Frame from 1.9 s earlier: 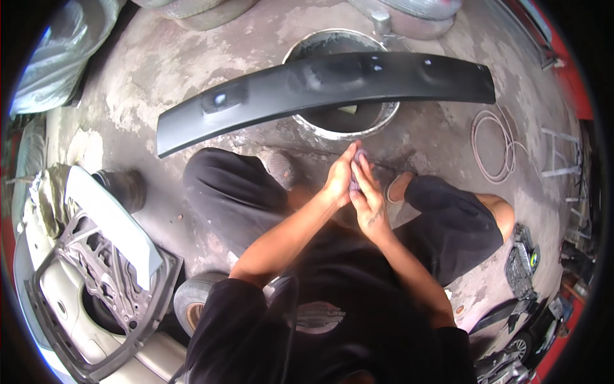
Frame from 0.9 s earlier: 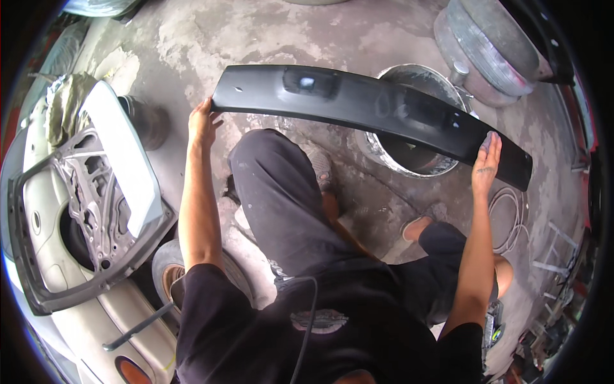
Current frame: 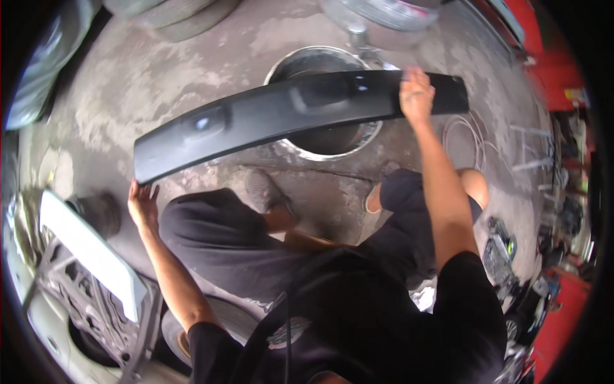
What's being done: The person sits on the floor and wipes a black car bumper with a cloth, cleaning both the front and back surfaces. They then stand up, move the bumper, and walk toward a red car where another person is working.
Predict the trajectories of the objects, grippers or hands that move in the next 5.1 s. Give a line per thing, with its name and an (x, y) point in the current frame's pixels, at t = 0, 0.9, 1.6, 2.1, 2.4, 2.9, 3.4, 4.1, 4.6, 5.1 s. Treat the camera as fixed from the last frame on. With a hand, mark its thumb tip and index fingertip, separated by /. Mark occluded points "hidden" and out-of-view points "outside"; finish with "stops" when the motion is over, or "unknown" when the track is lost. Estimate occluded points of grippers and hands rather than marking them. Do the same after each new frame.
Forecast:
long curved black bumper panel: (312, 103) (298, 102) (311, 107) (292, 110) (299, 105) (306, 85) (337, 97) (310, 91) (339, 66) (293, 54)
purple wiping cloth: (413, 75) (170, 155) (378, 78) (456, 85) (461, 106) (380, 113) (291, 162) (342, 158) (311, 59) (141, 71)
left hand: (134, 182)/(137, 175) (136, 178)/(145, 169) (127, 184)/(135, 176) (121, 187)/(129, 182) (123, 182)/(130, 176) (128, 177)/(134, 172) (302, 180)/(281, 139) (336, 160)/(338, 146) (325, 78)/(332, 52) (150, 74)/(146, 58)
right hand: (398, 82)/(403, 67) (178, 179)/(158, 171) (381, 92)/(380, 75) (453, 86)/(457, 79) (451, 100)/(460, 102) (375, 116)/(387, 105) (323, 167)/(313, 129) (396, 100)/(391, 83) (411, 83)/(406, 72) (409, 62)/(405, 54)

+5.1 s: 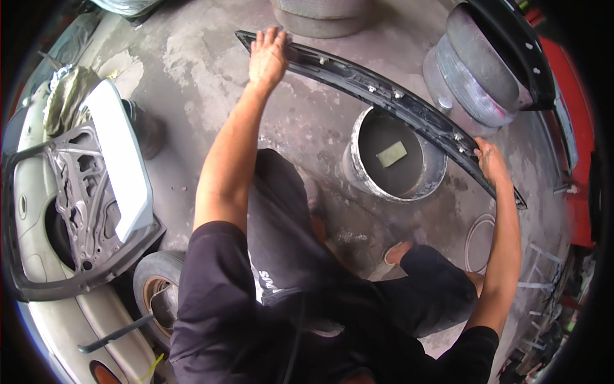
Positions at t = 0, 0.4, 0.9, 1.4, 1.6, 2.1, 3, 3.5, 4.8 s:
long curved black bumper panel: (393, 100) (391, 99) (391, 97) (442, 54) (456, 29) (489, 63) (445, 33) (467, 41) (503, 191)
purple wiping cloth: (273, 38) (250, 57) (307, 59) (440, 92) (456, 75) outside hidden outside (399, 210)
left hand: (281, 46)/(283, 31) (246, 65)/(240, 57) (307, 62)/(302, 52) (435, 100)/(415, 74) (446, 75)/(425, 43) outside unknown
right hand: (477, 151)/(476, 143) (478, 150)/(475, 140) (475, 156)/(471, 140) (496, 156)/(497, 138) (514, 167)/(516, 149) (536, 240)/(544, 225) (521, 206)/(525, 189) (500, 160)/(504, 134) (572, 190)/(576, 178)

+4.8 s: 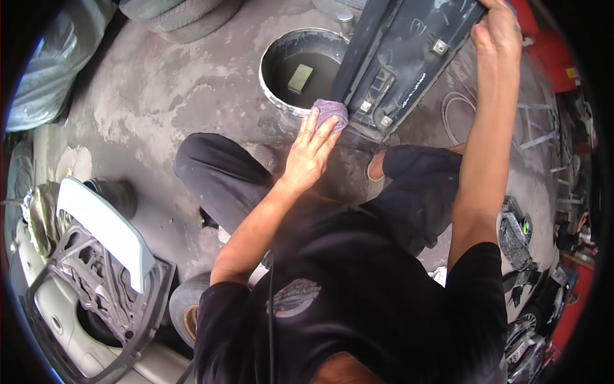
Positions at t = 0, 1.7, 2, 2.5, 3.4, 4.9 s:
long curved black bumper panel: (417, 38) (449, 18) (448, 28) (453, 24) (406, 30) (250, 144)
purple wiping cloth: (330, 115) (355, 117) (313, 81) (342, 113) (155, 117) (124, 131)
left hand: (326, 148)/(338, 127) (349, 146)/(358, 125) (309, 95)/(298, 76) (342, 118)/(345, 106) (129, 171)/(127, 108) (121, 149)/(125, 131)
right hand: outside (476, 14)/(495, 22) (486, 23)/(495, 23) (481, 18)/(494, 20) (482, 86)/(466, 65) (422, 140)/(418, 128)

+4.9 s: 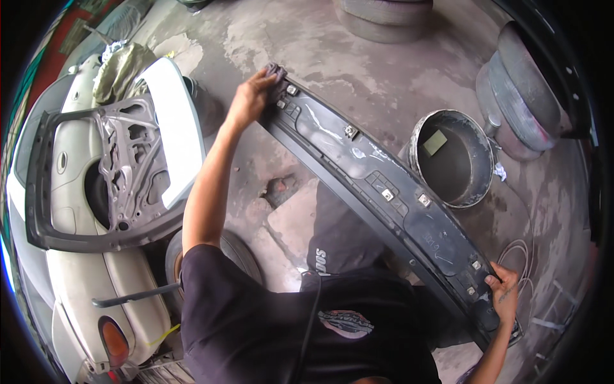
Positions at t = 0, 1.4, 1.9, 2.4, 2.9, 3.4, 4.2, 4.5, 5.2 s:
long curved black bumper panel: (389, 192) (376, 202) (383, 223) (383, 223) (445, 268) (435, 256) (439, 259) (480, 265) (440, 255)
purple wiping cloth: (274, 74) (252, 101) (199, 142) (484, 203) (536, 322) (511, 362) (498, 370) (502, 368) (506, 338)
left hand: (261, 87)/(275, 74) (247, 100)/(254, 91) (190, 138)/(192, 132) (427, 164)/(420, 117) (416, 203)/(423, 173) (373, 268)/(397, 260) (376, 268)/(406, 258) (421, 278)/(427, 241) (446, 224)/(441, 218)
right hand: (487, 278)/(491, 266) (484, 277)/(489, 267) (492, 275)/(501, 241) (453, 234)/(467, 216) (533, 336)/(542, 320) (518, 376)/(528, 371) (507, 381)/(515, 379) outside/(517, 383) (521, 349)/(532, 338)

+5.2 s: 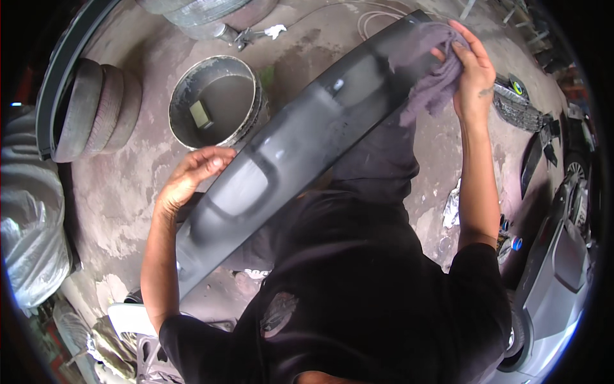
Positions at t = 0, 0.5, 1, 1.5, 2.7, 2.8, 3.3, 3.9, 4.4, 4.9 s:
long curved black bumper panel: (283, 154) (296, 131) (282, 149) (287, 143) (252, 180) (241, 192) (244, 196) (232, 212) (236, 221) (234, 213)
purple wiping cloth: (432, 69) (269, 156) (396, 29) (356, 48) (293, 124) (307, 114) (189, 249) (198, 231) (180, 292) (237, 272)
left hand: (224, 160)/(233, 153) (206, 141)/(192, 123) (199, 157)/(182, 143) (215, 169)/(195, 152) (379, 176)/(372, 117) (372, 149)/(358, 102) (201, 236)/(177, 230) (243, 234)/(215, 223) (171, 297)/(167, 299) (230, 267)/(215, 266)
right hand: (457, 46)/(447, 24) (300, 183)/(280, 163) (397, 50)/(395, 22) (368, 66)/(353, 39) (317, 144)/(299, 108) (371, 101)/(347, 87) (326, 96)/(299, 84) (263, 127)/(238, 122) (237, 153)/(229, 139) (234, 148)/(233, 137)

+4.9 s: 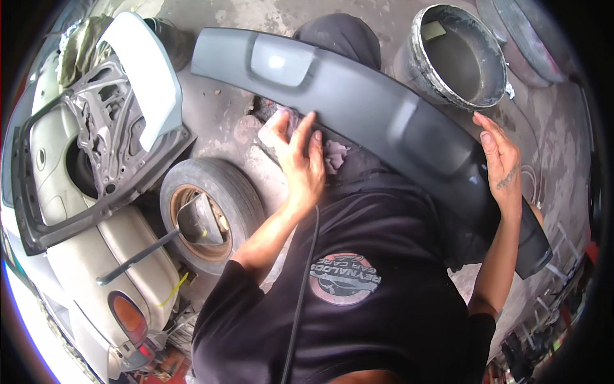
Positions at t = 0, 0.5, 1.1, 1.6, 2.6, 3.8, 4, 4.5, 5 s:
long curved black bumper panel: (403, 128) (413, 136) (411, 147) (370, 155) hidden hidden hidden hidden (578, 259)
purple wiping cloth: (312, 144) (401, 192) (301, 29) (272, 9) outside hidden hidden hidden hidden
left hand: (314, 132)/(305, 112) (404, 214)/(410, 207) (290, 53)/(293, 38) outside/(255, 6) outside unknown
right hand: (485, 130)/(479, 115) (488, 133)/(483, 114) (470, 144)/(460, 144) (485, 115)/(465, 149) unknown

